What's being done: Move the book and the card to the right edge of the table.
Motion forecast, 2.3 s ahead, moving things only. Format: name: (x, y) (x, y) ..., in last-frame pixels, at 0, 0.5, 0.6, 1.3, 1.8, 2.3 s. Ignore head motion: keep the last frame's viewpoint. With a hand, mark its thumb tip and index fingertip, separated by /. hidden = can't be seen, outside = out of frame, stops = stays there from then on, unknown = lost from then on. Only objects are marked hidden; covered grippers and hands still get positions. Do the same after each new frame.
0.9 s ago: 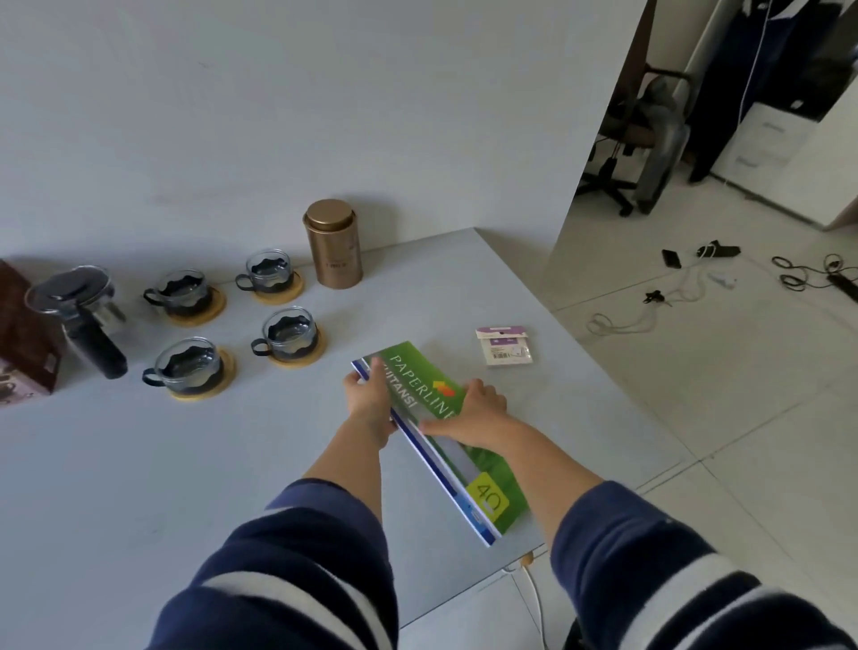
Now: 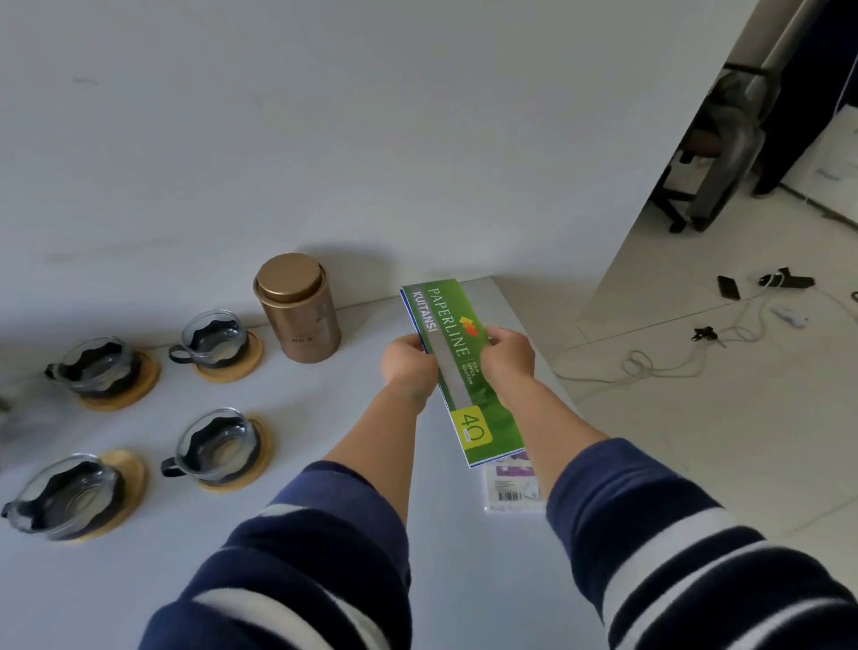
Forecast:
small purple and white card pack: (513, 482) (513, 482) (513, 482) (527, 516) (442, 336) (429, 302)
left hand: (436, 364)/(447, 350) (441, 345)/(445, 338) (434, 354)/(441, 341) (406, 465)/(397, 422) (396, 443)/(380, 395) (393, 442)/(379, 395)
right hand: (492, 354)/(473, 339) (481, 345)/(476, 327) (479, 352)/(478, 338) (505, 536)/(526, 499) (429, 348)/(444, 326) (414, 321)/(425, 290)

